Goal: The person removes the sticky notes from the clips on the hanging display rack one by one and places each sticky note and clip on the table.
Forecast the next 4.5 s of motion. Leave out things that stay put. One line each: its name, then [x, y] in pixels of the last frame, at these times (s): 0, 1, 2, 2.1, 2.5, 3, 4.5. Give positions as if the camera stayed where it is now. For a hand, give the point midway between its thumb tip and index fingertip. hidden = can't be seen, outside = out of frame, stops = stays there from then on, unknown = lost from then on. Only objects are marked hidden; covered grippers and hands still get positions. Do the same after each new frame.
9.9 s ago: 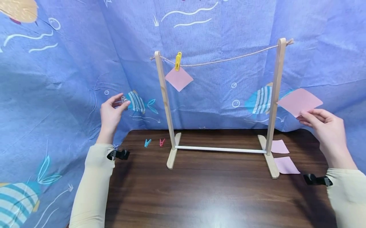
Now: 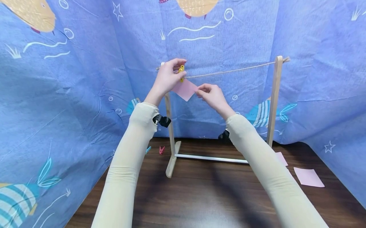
yellow clothespin: [182, 73] [182, 71] [182, 64] [183, 65] [183, 63] [172, 61] [126, 108]
pink sticky note: [185, 89] [187, 88] [191, 90] [191, 91] [192, 91] [198, 93] [273, 107]
left hand: [187, 65] [184, 64] [183, 57] [184, 57] [184, 56] [173, 53] [126, 102]
right hand: [195, 90] [197, 88] [201, 92] [202, 92] [203, 93] [209, 95] [288, 113]

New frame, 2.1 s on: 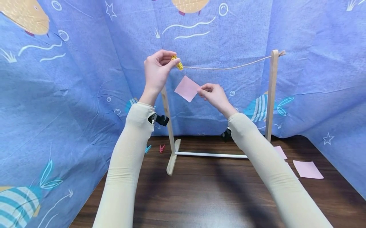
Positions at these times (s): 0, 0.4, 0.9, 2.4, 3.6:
yellow clothespin: [178, 63] [178, 61] [167, 59] [124, 108] [142, 153]
pink sticky note: [188, 89] [189, 89] [195, 91] [269, 102] [297, 155]
left hand: [178, 55] [178, 54] [167, 52] [123, 102] [143, 149]
right hand: [198, 90] [200, 91] [206, 92] [285, 108] [314, 161]

